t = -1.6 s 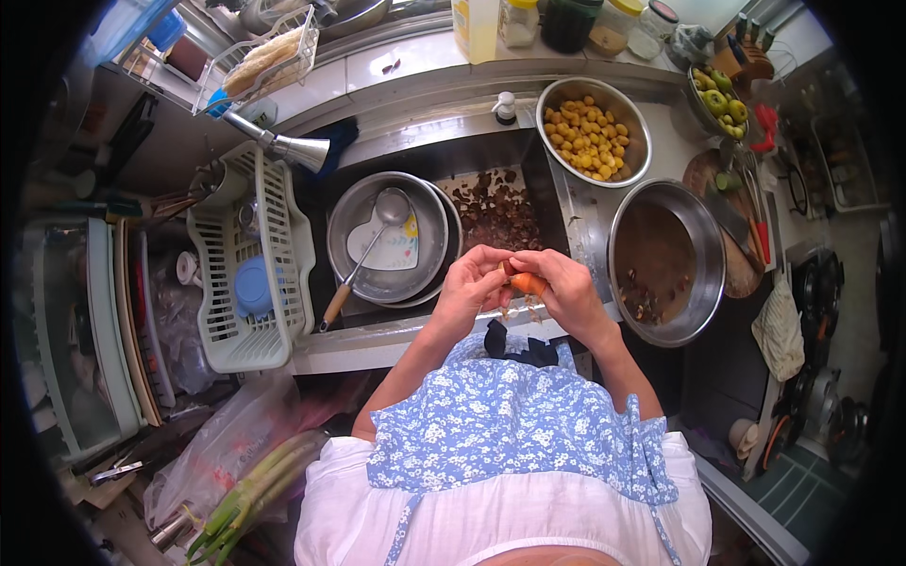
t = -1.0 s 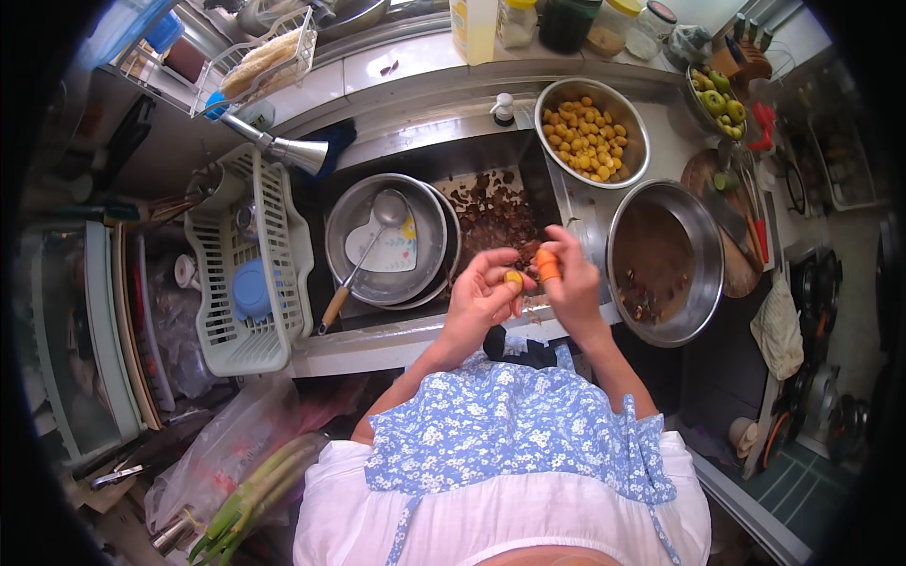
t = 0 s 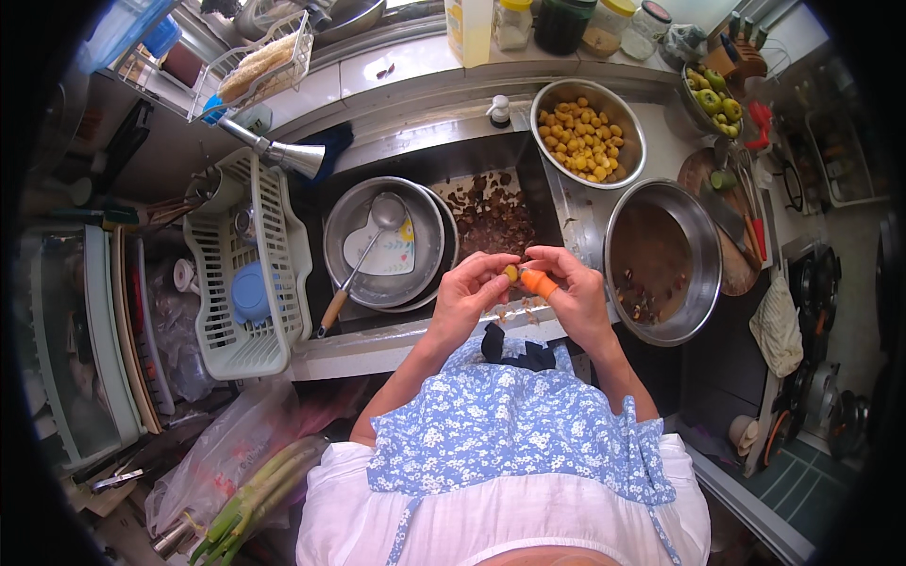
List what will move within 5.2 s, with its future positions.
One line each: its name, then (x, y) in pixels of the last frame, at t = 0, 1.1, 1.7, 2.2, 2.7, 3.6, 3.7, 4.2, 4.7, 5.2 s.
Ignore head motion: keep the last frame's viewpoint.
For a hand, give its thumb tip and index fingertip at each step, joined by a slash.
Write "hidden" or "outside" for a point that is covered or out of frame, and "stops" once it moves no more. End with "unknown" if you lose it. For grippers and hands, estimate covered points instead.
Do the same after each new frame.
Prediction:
left hand: (507, 278)/(516, 261) (509, 270)/(513, 253) (512, 268)/(513, 250) (513, 278)/(504, 237) (512, 282)/(515, 254) (509, 284)/(512, 255) (509, 284)/(512, 255) (497, 274)/(501, 239) (501, 268)/(511, 244) (505, 273)/(515, 254)
right hand: (530, 275)/(530, 250) (526, 280)/(535, 244) (519, 281)/(534, 260) (550, 261)/(567, 228) (525, 269)/(527, 244) (530, 268)/(530, 243) (529, 269)/(529, 243) (546, 259)/(554, 228) (529, 267)/(535, 231) (530, 271)/(532, 235)

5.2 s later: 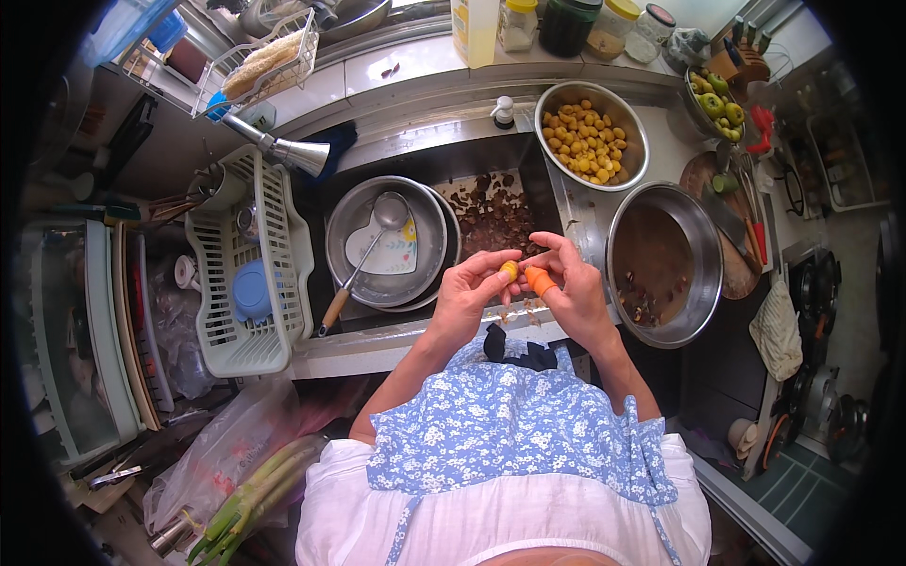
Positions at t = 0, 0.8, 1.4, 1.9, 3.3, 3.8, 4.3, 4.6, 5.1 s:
left hand: (508, 273)/(519, 254) (506, 280)/(510, 263) (503, 271)/(508, 258) (503, 270)/(508, 258) (494, 261)/(504, 251) (507, 266)/(509, 255) (491, 257)/(504, 253) stops

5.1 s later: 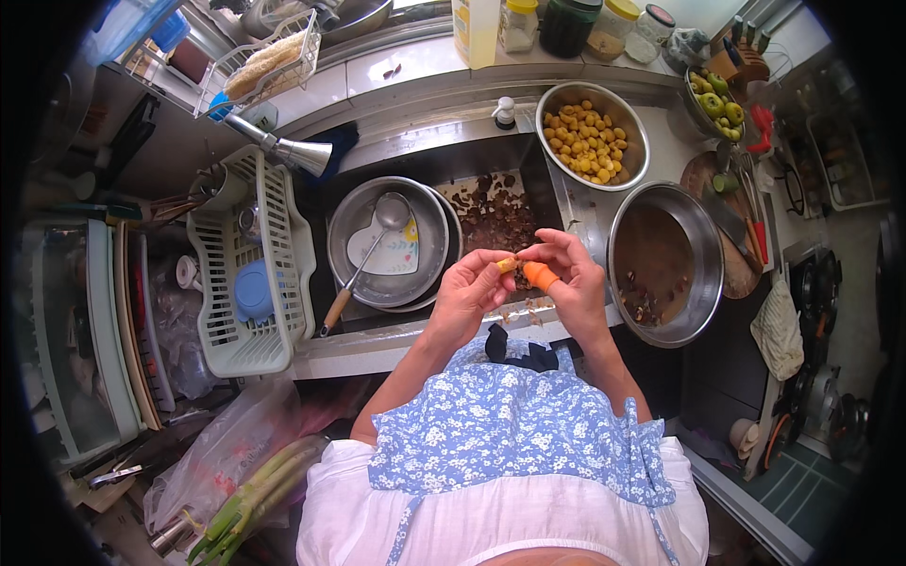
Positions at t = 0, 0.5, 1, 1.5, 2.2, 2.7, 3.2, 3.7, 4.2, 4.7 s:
chestnut: (505, 265) (510, 271) (511, 268) (506, 269) (510, 274) (511, 269) (500, 264) (507, 271) (514, 285) (506, 265)
left hand: (496, 262)/(509, 256) (502, 268)/(515, 261) (502, 263)/(514, 263) (496, 261)/(513, 259) (507, 272)/(518, 262) (503, 265)/(518, 258) (485, 254)/(513, 259) (494, 256)/(512, 274) (503, 268)/(519, 291) (510, 272)/(511, 259)

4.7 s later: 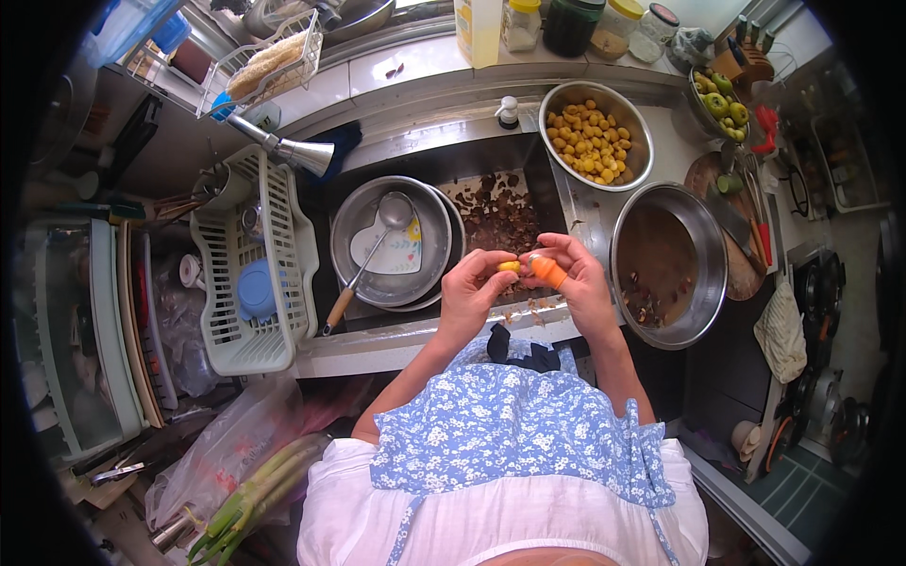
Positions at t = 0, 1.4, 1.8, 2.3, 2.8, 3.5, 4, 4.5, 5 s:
chestnut: (508, 266) (531, 290) (536, 286) (534, 284) (552, 290) (577, 221) hidden hidden hidden
chestnut: hidden hidden hidden hidden hidden hidden hidden (644, 251) (542, 255)
left hand: (511, 273)/(513, 260) (525, 292)/(526, 282) (530, 288)/(529, 279) (531, 290)/(530, 279) (552, 299)/(552, 285) (580, 232)/(583, 220) (637, 250)/(646, 248) (638, 265)/(645, 246) (550, 272)/(548, 244)
right hand: (539, 263)/(537, 240) (553, 292)/(553, 263) (561, 286)/(556, 257) (560, 283)/(553, 256) (577, 285)/(579, 259) (574, 298)/(574, 275) (587, 313)/(584, 297) (584, 309)/(580, 295) (570, 262)/(570, 238)

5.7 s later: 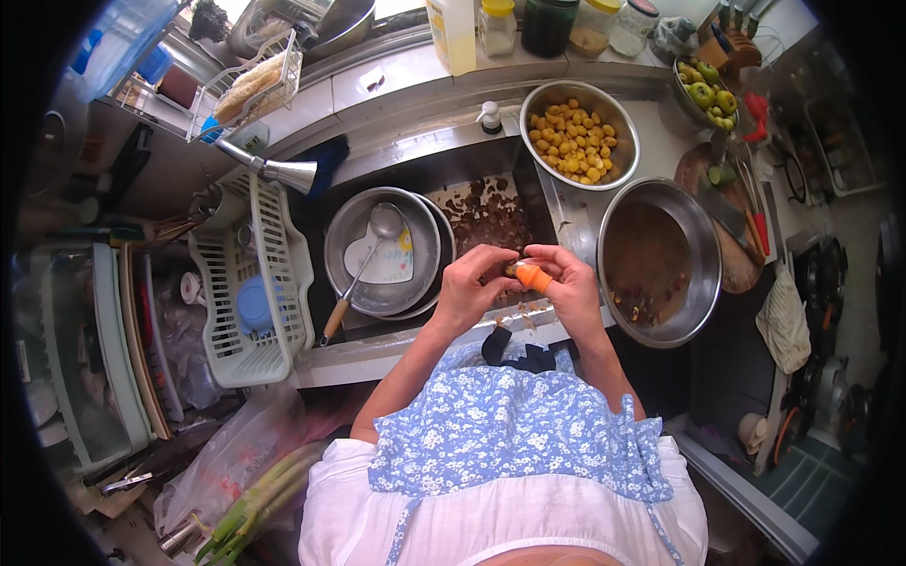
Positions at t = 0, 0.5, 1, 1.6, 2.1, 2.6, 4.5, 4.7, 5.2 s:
chestnut: (512, 267) (510, 285) (504, 277) (503, 269) (506, 286) (496, 271) (493, 274) (487, 264) (497, 283)
left hand: (515, 283)/(515, 256) (510, 296)/(514, 272) (504, 288)/(505, 262) (504, 282)/(501, 257) (506, 296)/(505, 275) (492, 280)/(494, 262) (495, 281)/(498, 264) (487, 270)/(491, 245) (495, 291)/(495, 272)
right hand: (528, 268)/(527, 249) (526, 285)/(521, 260) (526, 277)/(527, 250) (518, 272)/(523, 246) (519, 285)/(518, 259) (524, 272)/(529, 246) (524, 258)/(532, 233) (526, 257)/(527, 233) (511, 284)/(508, 252)

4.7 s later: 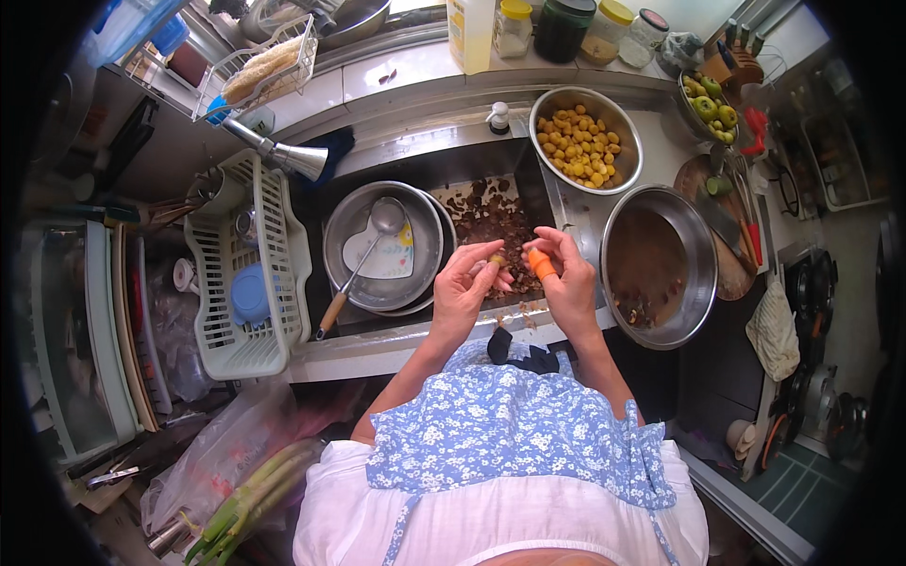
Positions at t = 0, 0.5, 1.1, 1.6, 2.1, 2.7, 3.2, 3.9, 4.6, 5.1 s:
chestnut: (497, 260) (507, 279) (506, 285) (493, 265) (496, 267) (506, 282) (488, 259) (505, 276) (495, 263) (509, 276)
left hand: (497, 266)/(501, 242) (503, 288)/(505, 268) (498, 294)/(504, 274) (487, 269)/(492, 248) (505, 281)/(498, 246) (507, 294)/(512, 269) (488, 270)/(495, 241) (504, 286)/(509, 262) (495, 270)/(502, 249) (503, 284)/(510, 267)
right hand: (535, 255)/(537, 232) (521, 281)/(519, 249) (523, 280)/(519, 255) (523, 270)/(524, 244) (525, 269)/(525, 243) (524, 278)/(524, 244) (524, 266)/(528, 241) (521, 276)/(522, 244) (523, 263)/(528, 238) (523, 275)/(523, 241)

